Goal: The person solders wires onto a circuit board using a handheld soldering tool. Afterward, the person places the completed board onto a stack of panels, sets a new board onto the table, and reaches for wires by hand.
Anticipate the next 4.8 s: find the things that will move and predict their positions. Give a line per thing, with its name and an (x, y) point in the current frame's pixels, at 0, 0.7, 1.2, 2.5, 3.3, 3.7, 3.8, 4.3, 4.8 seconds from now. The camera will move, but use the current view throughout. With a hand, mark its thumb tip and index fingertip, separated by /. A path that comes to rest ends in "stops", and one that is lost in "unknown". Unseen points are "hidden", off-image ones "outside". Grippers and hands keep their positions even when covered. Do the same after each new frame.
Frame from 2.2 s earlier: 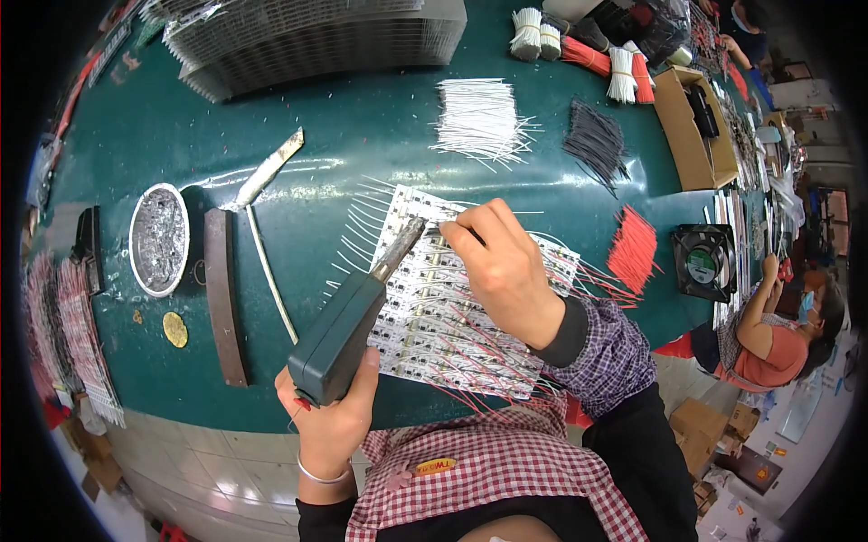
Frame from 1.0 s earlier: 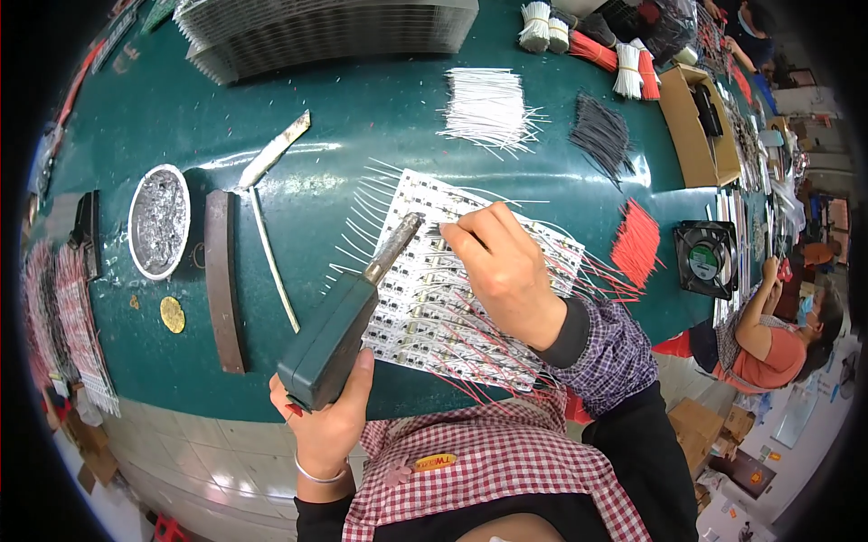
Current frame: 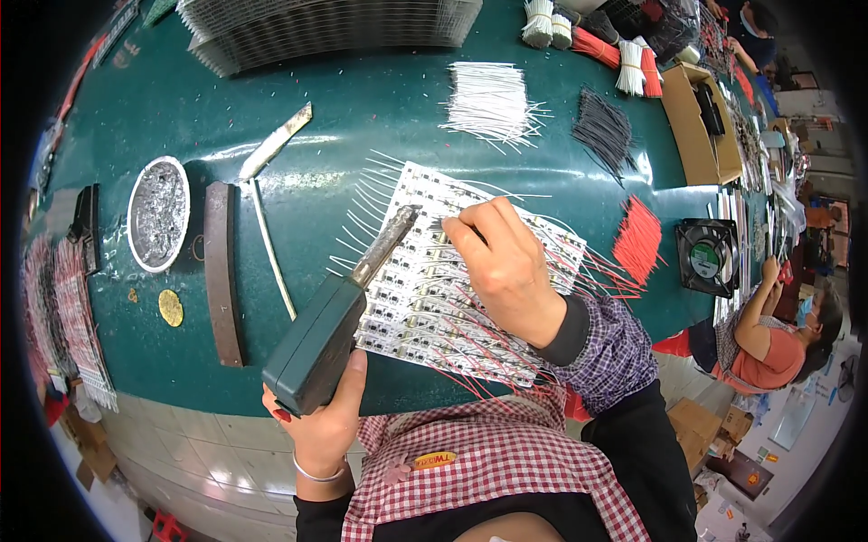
green soldering gun: (324, 332) (335, 342) (339, 338) (345, 322) (124, 351) (240, 365) (265, 363) (326, 364) (336, 362)
small bunch of black wires: (438, 224) (430, 238) (430, 238) (430, 223) (432, 223) (439, 246) (430, 253) (425, 257) (424, 257)
left hand: (350, 357)/(325, 329) (363, 367)/(341, 356) (363, 365)/(344, 351) (369, 344)/(352, 336) (158, 365)/(141, 347) (289, 390)/(247, 345) (317, 387)/(278, 347) (356, 386)/(328, 363) (360, 380)/(343, 365)
right hand: (467, 250)/(455, 225) (465, 262)/(448, 239) (464, 264)/(447, 240) (463, 253)/(447, 224) (461, 249)/(447, 221) (474, 266)/(458, 245) (465, 272)/(449, 250) (458, 279)/(441, 256) (459, 279)/(440, 255)

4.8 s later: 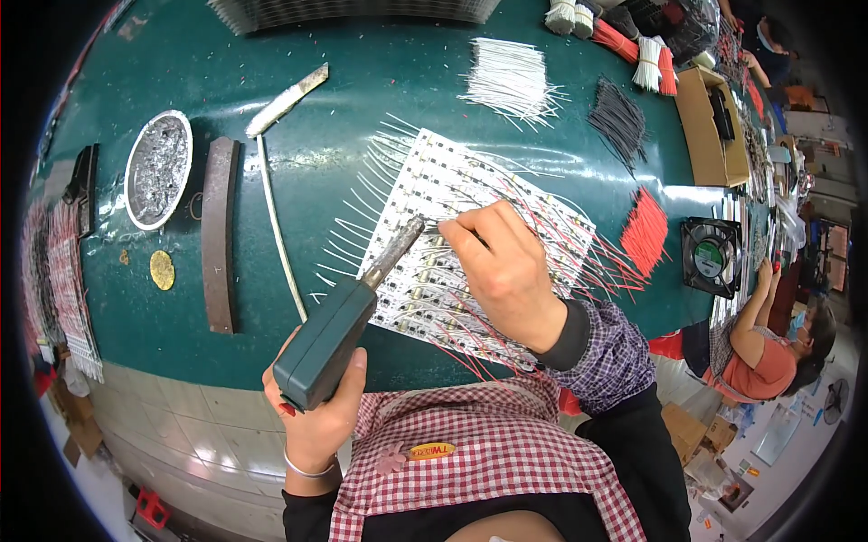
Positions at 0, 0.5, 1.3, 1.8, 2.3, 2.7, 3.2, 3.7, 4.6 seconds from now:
green soldering gun: (334, 332) (314, 341) (329, 349) (318, 353) (309, 361) (320, 364) (331, 361) (267, 364) (288, 363)
small bunch of black wires: (434, 228) (435, 229) (428, 241) (428, 249) (428, 256) (424, 255) (424, 253) (422, 257) (419, 264)
left hand: (357, 352)/(340, 335) (347, 360)/(327, 343) (350, 370)/(332, 354) (347, 372)/(329, 356) (341, 376)/(319, 358) (347, 381)/(325, 362) (352, 382)/(334, 368) (303, 363)/(273, 336) (334, 385)/(300, 355)

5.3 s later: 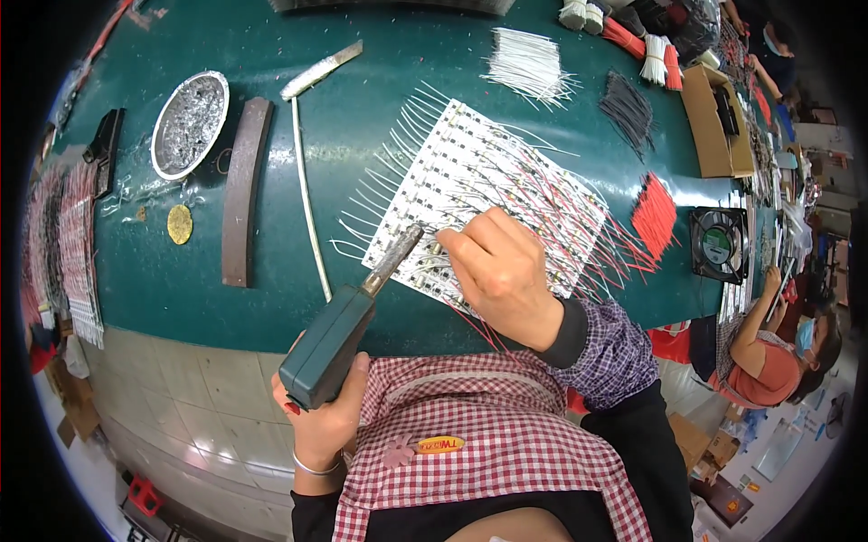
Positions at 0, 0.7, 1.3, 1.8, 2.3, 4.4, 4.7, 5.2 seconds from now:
green soldering gun: (335, 335) (324, 341) (323, 349) (332, 347) (318, 354) (283, 342) (284, 349) (297, 364)
single black wire: hidden hidden hidden hidden hidden (619, 124) (601, 121) (424, 260)
left hand: (360, 360)/(342, 339) (356, 368)/(329, 338) (349, 366)/(331, 345) (352, 369)/(340, 354) (348, 373)/(331, 356) (324, 362)/(295, 339) (324, 367)/(298, 343) (334, 379)/(308, 357)
right hand: (460, 249)/(449, 239) (462, 258)/(449, 242) (460, 266)/(445, 250) (458, 268)/(441, 247) (458, 265)/(442, 248) (620, 135)/(619, 128) (608, 133)/(610, 129) (447, 263)/(446, 257)

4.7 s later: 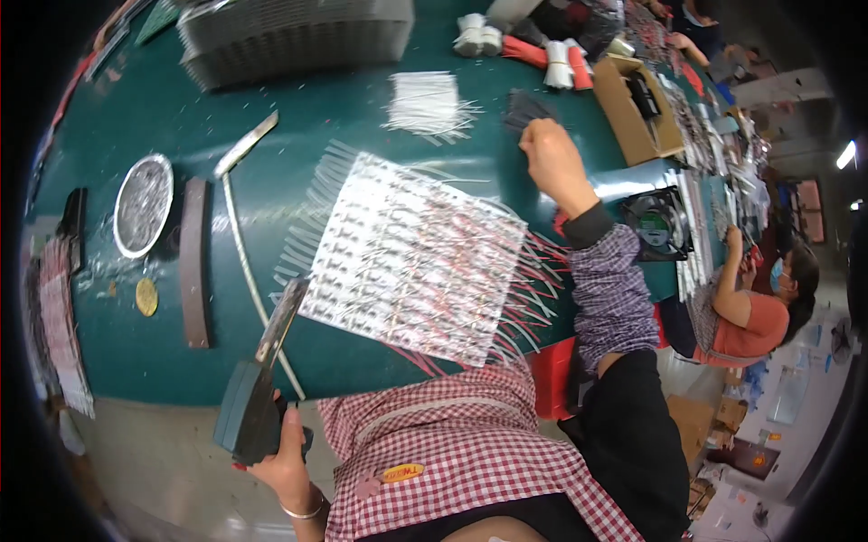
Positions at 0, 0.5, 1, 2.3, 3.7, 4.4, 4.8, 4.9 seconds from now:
green soldering gun: (252, 400) (267, 412) (274, 417) (300, 416) (136, 357) (207, 351) (218, 357) (215, 359)
single black wire: (519, 135) (355, 302) (350, 315) (349, 311) hidden hidden hidden hidden
left hand: (291, 412)/(264, 393) (302, 422)/(275, 404) (307, 428)/(283, 410) (323, 429)/(309, 419) (180, 359)/(158, 347) (258, 370)/(215, 338) (275, 376)/(224, 343) (276, 377)/(225, 344)
right hand: (528, 145)/(529, 142) (377, 301)/(373, 296) (369, 315)/(357, 311) (365, 310)/(362, 307) (384, 371)/(345, 321) (586, 209)/(588, 201) stops

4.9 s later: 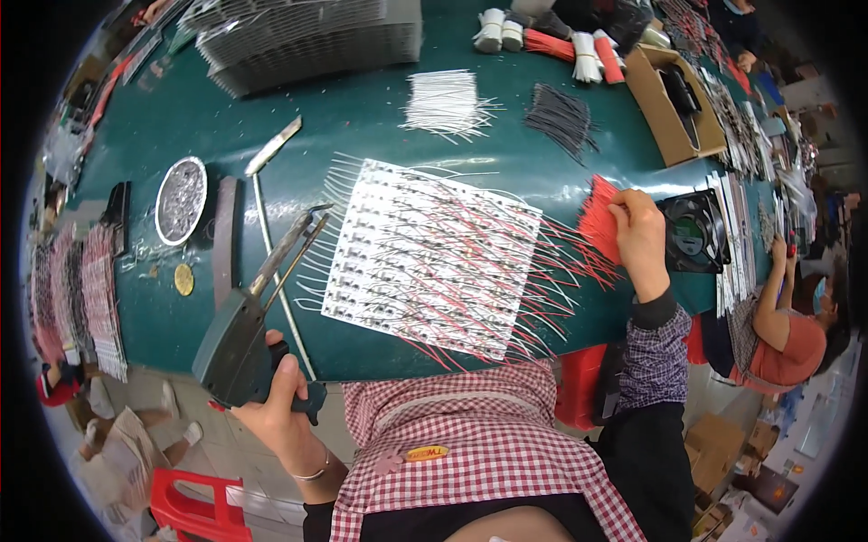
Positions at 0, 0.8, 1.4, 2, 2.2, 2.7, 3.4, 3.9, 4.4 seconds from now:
green soldering gun: (236, 339) (227, 329) (222, 303) (239, 288) (257, 275) (308, 266) (321, 266) (321, 263) (299, 269)
small bunch of red wires: (610, 203) (607, 184) (544, 150) (517, 156) (423, 179) (403, 188) stops
left hand: (288, 358)/(246, 327) (277, 348)/(236, 314) (267, 325)/(229, 291) (287, 312)/(249, 273) (301, 302)/(267, 264) (331, 288)/(311, 271) (336, 288)/(325, 275) (333, 286)/(325, 273) (327, 289)/(313, 274)
right hand: (615, 207)/(618, 204) (621, 193)/(619, 187) (562, 159)/(555, 155) (541, 169)/(525, 160) (462, 185)/(440, 171) (430, 203)/(413, 182) (426, 209)/(410, 181) stops

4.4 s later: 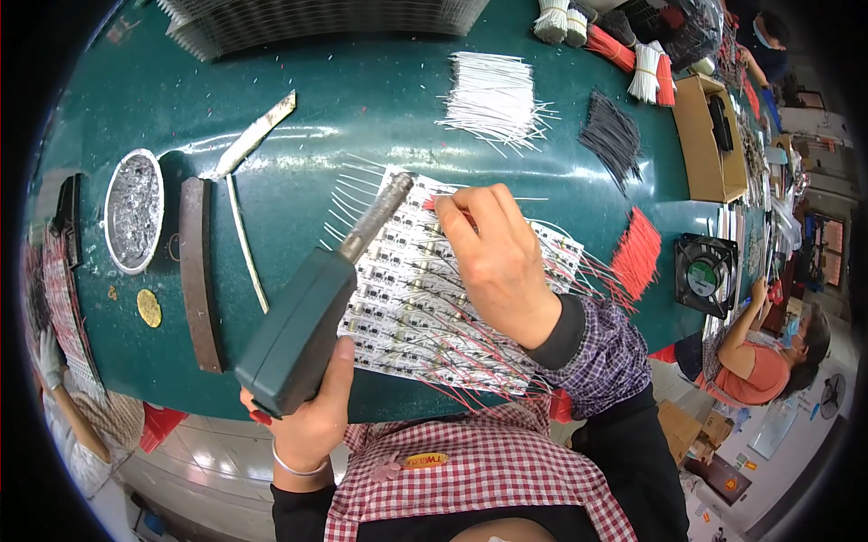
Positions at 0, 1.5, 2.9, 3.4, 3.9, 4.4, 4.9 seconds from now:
green soldering gun: (305, 318) (310, 311) (332, 325) (318, 331) (301, 348) (323, 347) (305, 347)
small bunch of red wires: (431, 205) (432, 207) (428, 221) (426, 222) (429, 238) (425, 236) (423, 247)
left hand: (344, 343)/(324, 324) (329, 341)/(296, 318) (361, 352)/(342, 338) (354, 358)/(334, 342) (340, 364)/(312, 344) (349, 370)/(331, 352) (344, 371)/(322, 353)
right hand: (456, 232)/(446, 203) (458, 230)/(448, 201) (455, 246)/(443, 218) (454, 246)/(442, 220) (456, 262)/(444, 232) (457, 262)/(434, 233) (450, 274)/(438, 243)

